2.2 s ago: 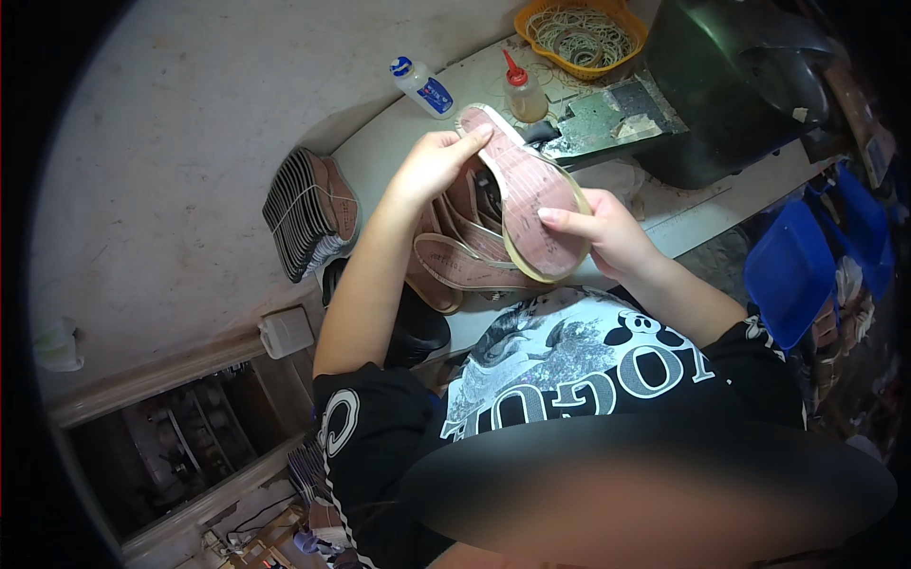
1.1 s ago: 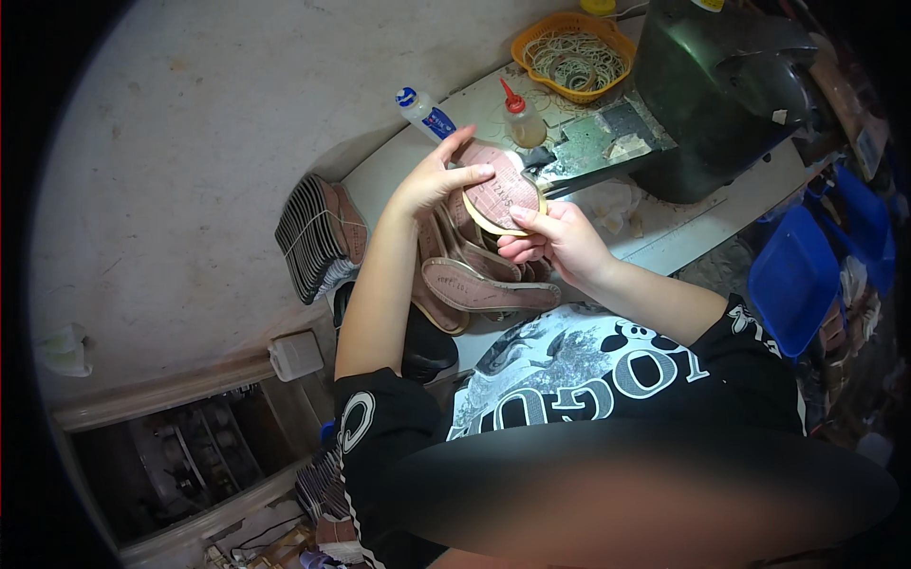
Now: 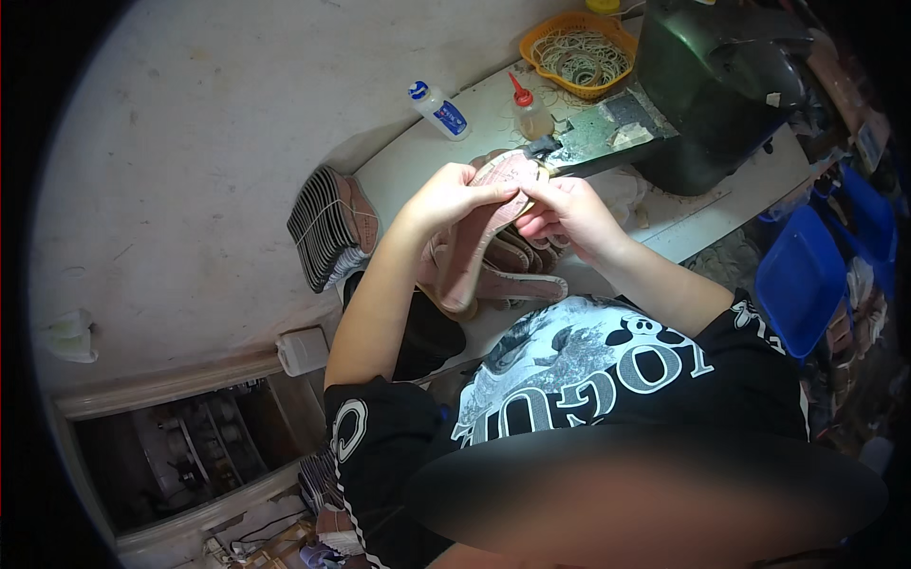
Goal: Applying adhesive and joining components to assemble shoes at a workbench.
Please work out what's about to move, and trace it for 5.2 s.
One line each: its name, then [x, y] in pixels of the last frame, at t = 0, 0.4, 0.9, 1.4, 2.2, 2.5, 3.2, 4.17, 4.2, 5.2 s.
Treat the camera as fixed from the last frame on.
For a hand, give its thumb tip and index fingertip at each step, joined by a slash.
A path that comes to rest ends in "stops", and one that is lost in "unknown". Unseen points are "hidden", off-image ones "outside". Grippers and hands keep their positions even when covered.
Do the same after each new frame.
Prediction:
pink insole with beige trim: [481, 225] [534, 233] [532, 213] [493, 229] [477, 258] [496, 246] [525, 246] [505, 248] stops
left hand: [516, 189]/[492, 203] [525, 202]/[512, 238] [513, 177]/[503, 214] [454, 172]/[477, 182] [492, 203]/[522, 231] [466, 182]/[544, 182] [525, 254]/[549, 177] [526, 294]/[526, 209] [535, 284]/[512, 195] [526, 268]/[556, 214]
right hand: [529, 180]/[523, 205] [544, 172]/[546, 207] [553, 246]/[552, 248] [520, 295]/[527, 296] [532, 230]/[523, 200] [527, 160]/[531, 165] [585, 153]/[553, 167] [551, 224]/[531, 188] [555, 216]/[534, 175] [578, 248]/[544, 218]

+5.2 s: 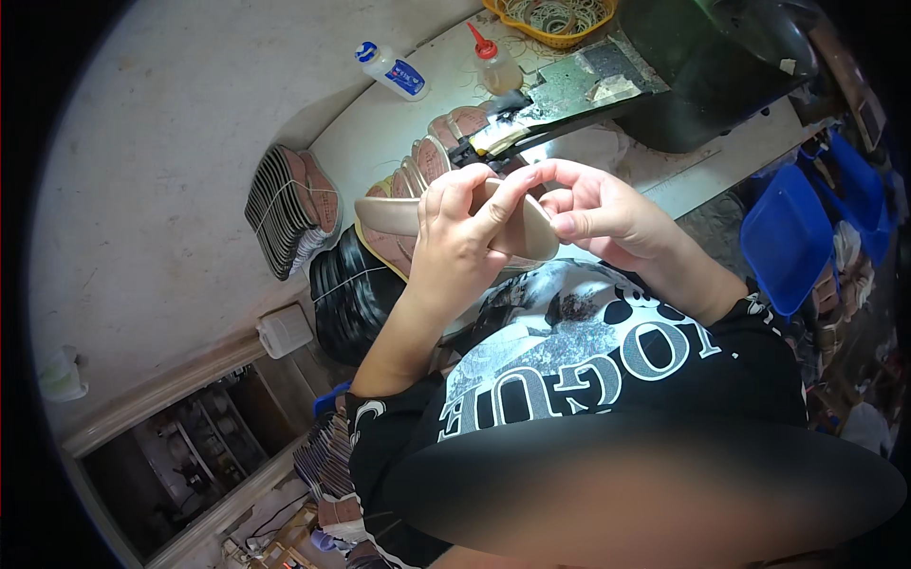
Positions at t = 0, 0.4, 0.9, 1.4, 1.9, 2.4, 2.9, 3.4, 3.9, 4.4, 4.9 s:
pink insole with beige trim: [477, 222] [469, 230] [473, 230] [484, 243] [491, 238] [488, 252] [469, 261] [458, 250] [488, 262] [474, 242] [470, 221]
left hand: [499, 239]/[530, 180] [492, 253]/[520, 196] [501, 254]/[519, 191] [505, 269]/[531, 213] [515, 269]/[535, 206] [510, 280]/[531, 213] [493, 288]/[497, 215] [498, 271]/[461, 180] [502, 308]/[542, 227] [483, 281]/[526, 214] [483, 252]/[519, 223]
right hand: [558, 223]/[516, 185] [562, 235]/[542, 189] [556, 224]/[532, 201] [574, 252]/[577, 233] [565, 243]/[560, 220] [568, 250]/[578, 231] [548, 241]/[561, 219] [498, 229]/[485, 199] [504, 220]/[501, 226] [488, 181]/[487, 180] [502, 171]/[500, 156]

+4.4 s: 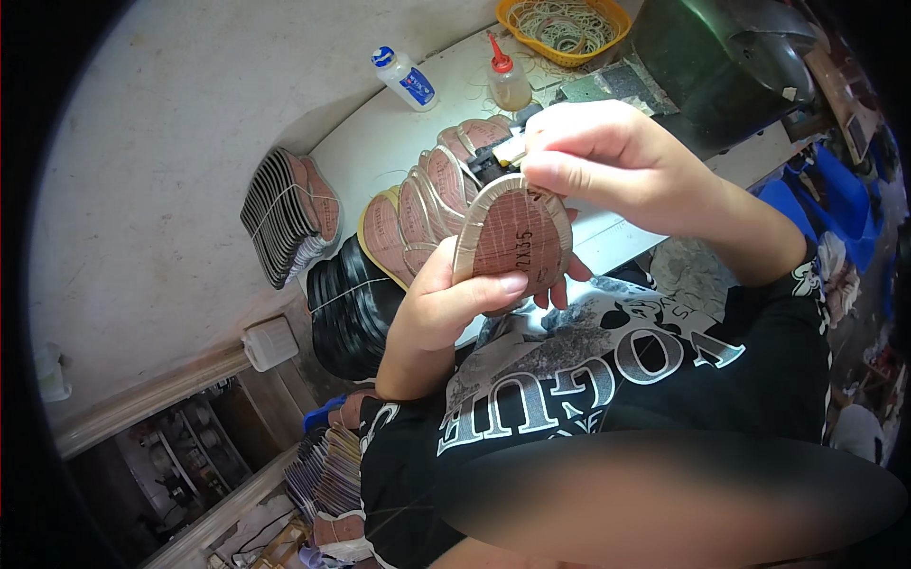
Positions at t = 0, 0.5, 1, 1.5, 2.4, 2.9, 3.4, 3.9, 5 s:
pink insole with beige trim: [512, 245] [500, 226] [410, 247] [388, 254] [425, 253] [426, 251] [432, 248] [421, 251] [510, 255]
white glue bottle with blue cap: [406, 80] [406, 80] [409, 77] [387, 88] [368, 145] [372, 129] [428, 79] [415, 73] [422, 70]
left hand: [522, 282]/[554, 221] [514, 256]/[545, 230] [408, 244]/[419, 203] [396, 251]/[398, 215] [424, 241]/[434, 202] [421, 239]/[432, 198] [403, 231]/[415, 196] [401, 238]/[402, 195] [517, 241]/[528, 200]
right hand: [534, 185]/[528, 185] [537, 178]/[535, 164] [414, 87]/[441, 60] [397, 105]/[377, 73] [401, 118]/[331, 137] [408, 116]/[340, 119] [428, 95]/[426, 59] [417, 93]/[435, 74] [516, 204]/[434, 176]

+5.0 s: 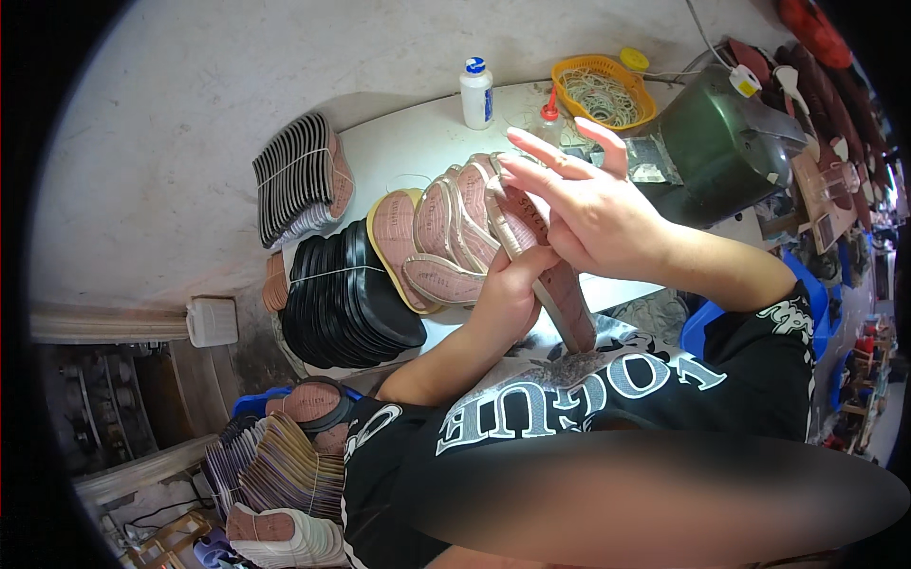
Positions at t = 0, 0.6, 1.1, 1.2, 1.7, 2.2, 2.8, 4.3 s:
pink insole with beige trim: [544, 259] [549, 256] [532, 215] [544, 221] [544, 219] [560, 239] [568, 234] [559, 235]
left hand: [550, 250]/[563, 221] [560, 264]/[567, 224] [581, 261]/[534, 177] [591, 269]/[533, 163] [559, 251]/[557, 179] [572, 260]/[578, 203] [571, 253]/[591, 227] [564, 239]/[580, 220]
right hand: [564, 215]/[513, 166] [589, 231]/[547, 184] [612, 210]/[606, 187] [632, 191]/[611, 184] [616, 206]/[602, 219] [607, 216]/[605, 232] [593, 202]/[589, 223] [574, 223]/[574, 202]

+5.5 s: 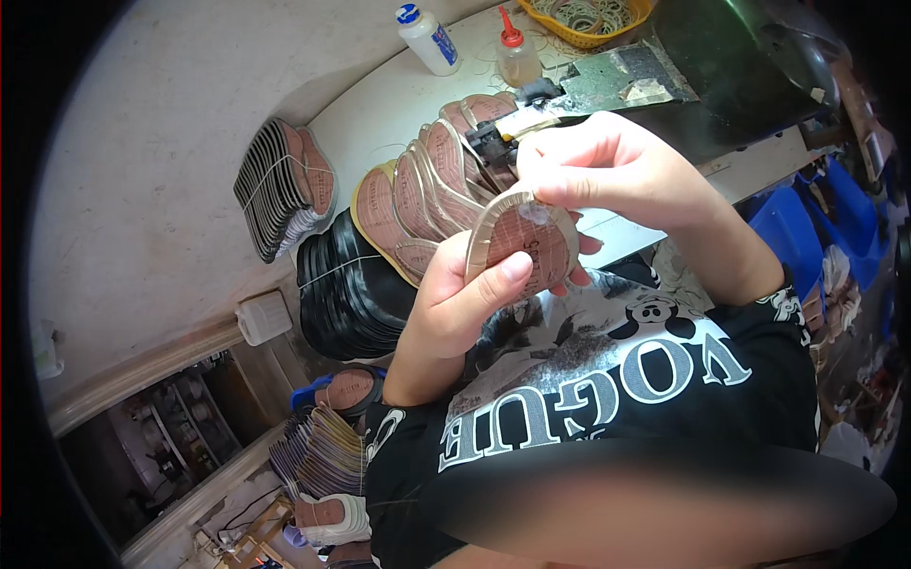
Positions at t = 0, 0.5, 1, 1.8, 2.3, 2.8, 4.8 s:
pink insole with beige trim: [522, 245] [514, 218] [512, 222] [517, 216] [503, 209] [509, 204] [457, 142]
left hand: [522, 260]/[570, 221] [519, 223]/[537, 192] [504, 222]/[512, 184] [506, 212]/[514, 185] [522, 224]/[516, 194] [524, 223]/[520, 194] [471, 112]/[470, 118]
right hand: [544, 192]/[543, 220] [535, 177]/[537, 173] [561, 184]/[541, 192] [562, 188]/[536, 174] [566, 197]/[527, 175] [575, 189]/[548, 174] [501, 133]/[474, 168]

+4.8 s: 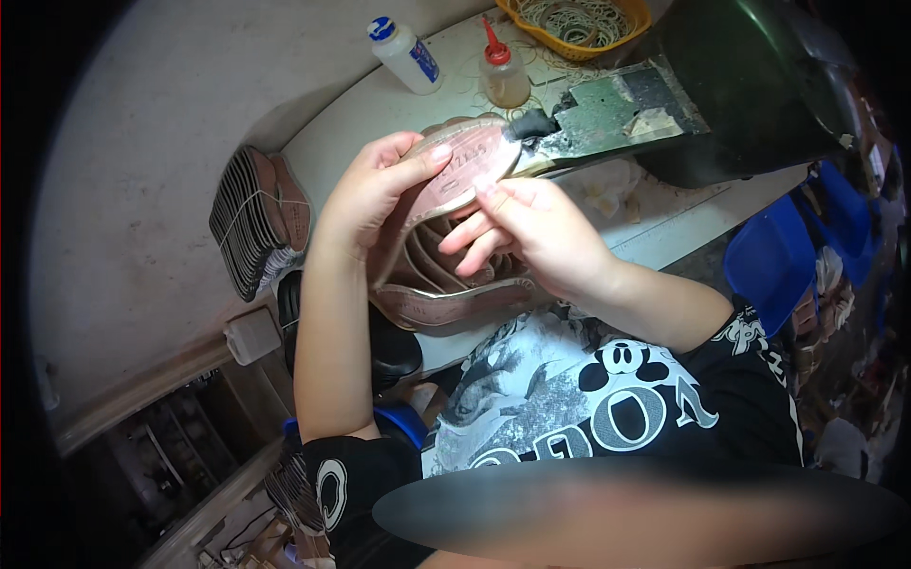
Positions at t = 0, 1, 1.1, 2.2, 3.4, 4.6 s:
pink insole with beige trim: [434, 188] [436, 312] [434, 297] [469, 287] hidden hidden
pink insole with yellow trim: [358, 247] [358, 247] [358, 247] [389, 242] [437, 307] [499, 231]
left hand: [449, 152]/[449, 156] [402, 281]/[443, 288] [391, 271]/[424, 264] [394, 239]/[367, 246] [379, 255]/[396, 214] [446, 165]/[441, 146]
right hand: [484, 180]/[454, 218] [497, 379]/[478, 347] [492, 371]/[474, 325] [515, 312]/[513, 297] [476, 308]/[443, 275] [553, 192]/[529, 220]

